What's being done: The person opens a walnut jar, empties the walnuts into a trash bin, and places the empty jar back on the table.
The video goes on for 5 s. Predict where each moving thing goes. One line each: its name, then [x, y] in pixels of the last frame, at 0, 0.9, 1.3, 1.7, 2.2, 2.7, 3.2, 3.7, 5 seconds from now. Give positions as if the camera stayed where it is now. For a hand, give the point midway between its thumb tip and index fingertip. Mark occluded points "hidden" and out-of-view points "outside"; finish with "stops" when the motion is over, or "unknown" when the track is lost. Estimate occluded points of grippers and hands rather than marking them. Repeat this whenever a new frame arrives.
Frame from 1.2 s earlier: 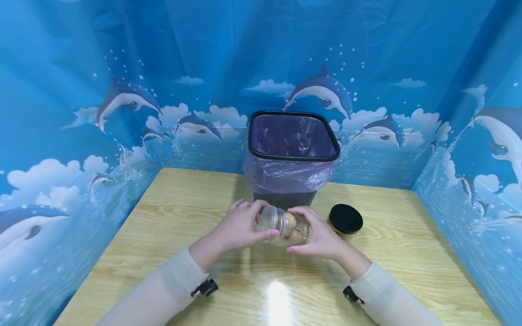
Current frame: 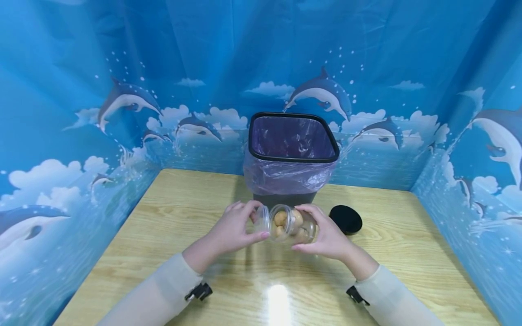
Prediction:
clear plastic jar: [294, 225] [295, 224] [295, 225] [296, 224] [297, 224] [298, 224] [298, 224] [299, 225] [305, 221]
clear jar lid: [259, 222] [250, 228] [247, 234] [244, 236] [243, 239] [240, 241] [239, 242] stops
walnuts: [290, 224] [292, 223] [292, 224] [293, 223] [293, 223] [295, 223] [295, 223] [297, 223] [302, 220]
left hand: [265, 219] [256, 229] [252, 233] [249, 236] [247, 238] [241, 238] [236, 240] [232, 243] [235, 238]
right hand: [294, 228] [297, 228] [297, 228] [297, 227] [298, 228] [300, 227] [301, 227] [302, 227] [307, 224]

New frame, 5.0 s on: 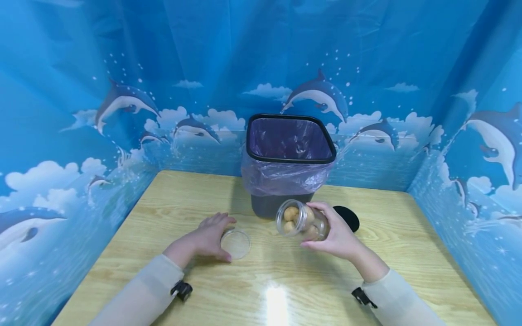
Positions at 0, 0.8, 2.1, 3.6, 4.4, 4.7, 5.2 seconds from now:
clear plastic jar: [303, 221] [308, 220] [322, 213] [348, 199] [358, 167] [357, 159] [355, 146]
walnuts: [299, 220] [306, 219] [319, 212] [344, 198] [355, 170] [354, 160] [352, 147]
left hand: [233, 239] [243, 211] [257, 172] [265, 152] stops
right hand: [305, 224] [312, 223] [327, 217] [353, 204] [363, 172] [361, 162] [358, 150]

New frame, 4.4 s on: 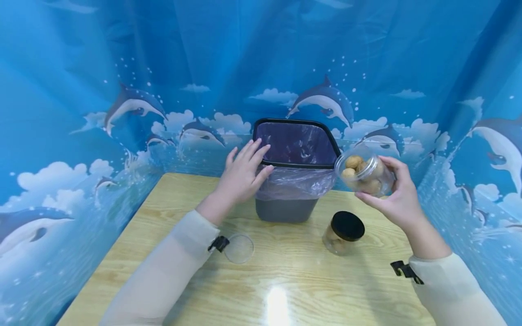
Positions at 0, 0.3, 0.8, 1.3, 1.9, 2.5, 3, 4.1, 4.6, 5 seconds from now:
clear plastic jar: [365, 172] [363, 163] [362, 151] [356, 145] [350, 143] [345, 141] [342, 142] stops
walnuts: [361, 175] [360, 164] [358, 152] [354, 146] [349, 144] [345, 144] [341, 144] [337, 147] stops
right hand: [370, 177] [368, 167] [364, 155] [360, 148] [353, 145] [348, 144] [343, 143] stops

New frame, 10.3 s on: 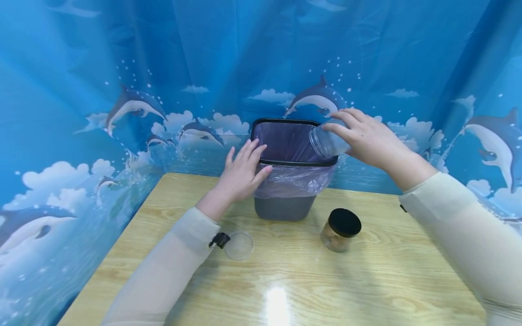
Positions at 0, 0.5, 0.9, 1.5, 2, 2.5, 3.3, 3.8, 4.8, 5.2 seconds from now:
clear plastic jar: [329, 139] [331, 141] [334, 140] [342, 143] [348, 148] [350, 164] [346, 183] [340, 195] [322, 220] [314, 229]
right hand: [335, 141] [335, 143] [339, 142] [347, 144] [352, 153] [354, 169] [349, 190] [342, 198] [325, 224] [316, 232]

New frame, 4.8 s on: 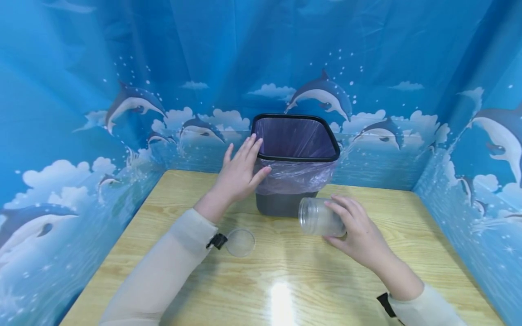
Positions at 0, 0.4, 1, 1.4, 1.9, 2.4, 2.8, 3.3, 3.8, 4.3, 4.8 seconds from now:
clear plastic jar: [323, 217] [316, 227] [310, 235] stops
left hand: [266, 153] [265, 153] [266, 153] [264, 153] [260, 161] [258, 184] [253, 196] [248, 209] [245, 222] [240, 232] [238, 237]
right hand: [326, 221] [317, 229] [312, 238] stops

